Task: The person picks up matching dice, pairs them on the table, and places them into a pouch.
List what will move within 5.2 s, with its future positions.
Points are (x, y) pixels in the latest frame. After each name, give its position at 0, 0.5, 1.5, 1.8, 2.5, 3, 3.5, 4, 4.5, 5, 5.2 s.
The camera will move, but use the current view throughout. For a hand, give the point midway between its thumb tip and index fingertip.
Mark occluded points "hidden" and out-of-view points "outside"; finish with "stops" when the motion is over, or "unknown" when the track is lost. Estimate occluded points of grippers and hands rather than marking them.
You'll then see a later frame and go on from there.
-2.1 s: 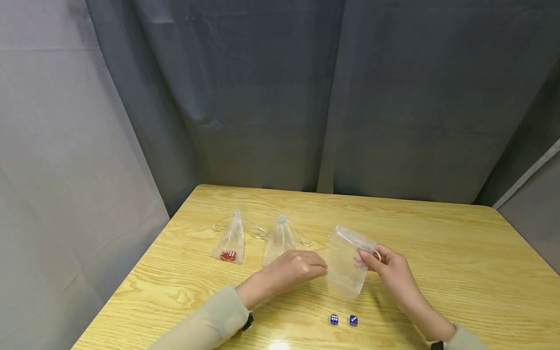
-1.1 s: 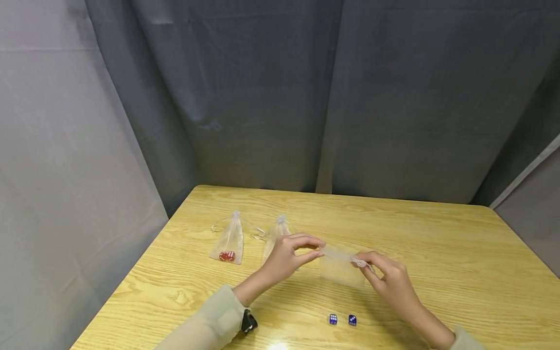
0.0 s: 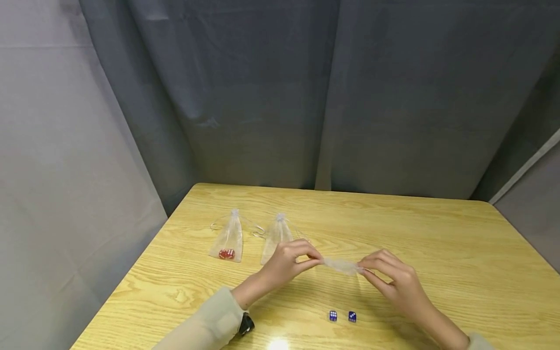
sheer white drawstring pouch: (340, 269) (341, 267) (345, 264) (344, 262) (343, 259) (342, 259) (342, 259) (340, 258) (342, 269) (343, 259) (341, 256)
blue die: (352, 316) (352, 316) (352, 316) (352, 316) (352, 315) (352, 313) (355, 276) (353, 264) (345, 274) (346, 260) (344, 257)
left hand: (329, 259) (335, 263) (333, 263) (331, 259) (331, 258) (331, 259) (332, 259) (336, 263) (335, 260) (336, 248) (335, 246)
right hand: (363, 269) (358, 269) (376, 262) (375, 270) (355, 314) (355, 311) (361, 279) (360, 264) (361, 271) (361, 280) (355, 290)

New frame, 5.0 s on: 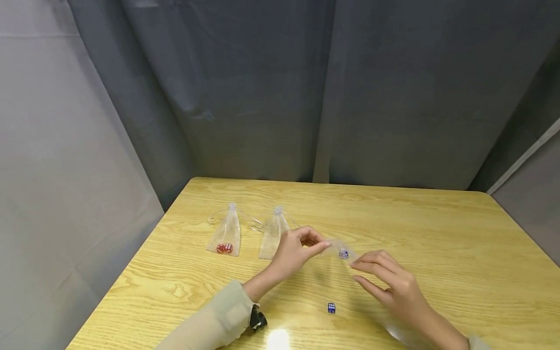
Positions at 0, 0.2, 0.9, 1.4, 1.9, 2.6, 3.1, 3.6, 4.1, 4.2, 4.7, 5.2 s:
sheer white drawstring pouch: (341, 253) (339, 249) (339, 251) (339, 255) (338, 255) (335, 251) (335, 255) (339, 259) (343, 256) (340, 255) (337, 267) (336, 267)
blue die: (344, 254) (342, 250) (341, 254) (342, 258) (343, 261) (319, 260) hidden hidden hidden hidden hidden hidden
blue die: (332, 308) (332, 308) (331, 307) (330, 307) (353, 259) (351, 261) (358, 253) hidden hidden hidden hidden hidden
left hand: (334, 242) (332, 239) (332, 242) (331, 244) (333, 244) (337, 246) (337, 252) (337, 251) (335, 249) (333, 248) (318, 242) (319, 261)
right hand: (359, 273) (353, 283) (337, 306) (333, 304) (358, 260) (357, 259) (365, 253) (370, 249) (372, 253) (370, 256) (364, 258) (362, 260)

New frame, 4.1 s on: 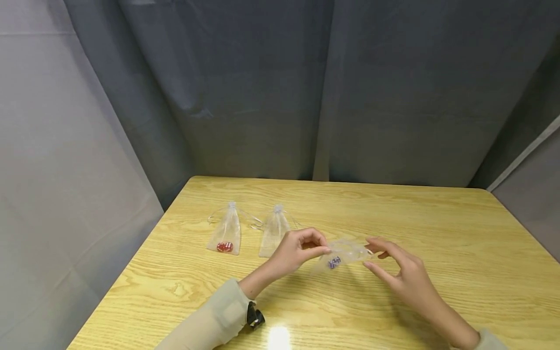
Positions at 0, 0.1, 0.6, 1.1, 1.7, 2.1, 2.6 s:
sheer white drawstring pouch: (343, 254) (341, 254) (338, 265) (337, 265) (333, 259) (333, 261) (339, 262)
left hand: (335, 247) (333, 246) (318, 241) (319, 259) (293, 235) (290, 234) (296, 233)
right hand: (372, 251) (371, 254) (365, 257) (363, 258) (388, 249) (398, 250) (406, 251)

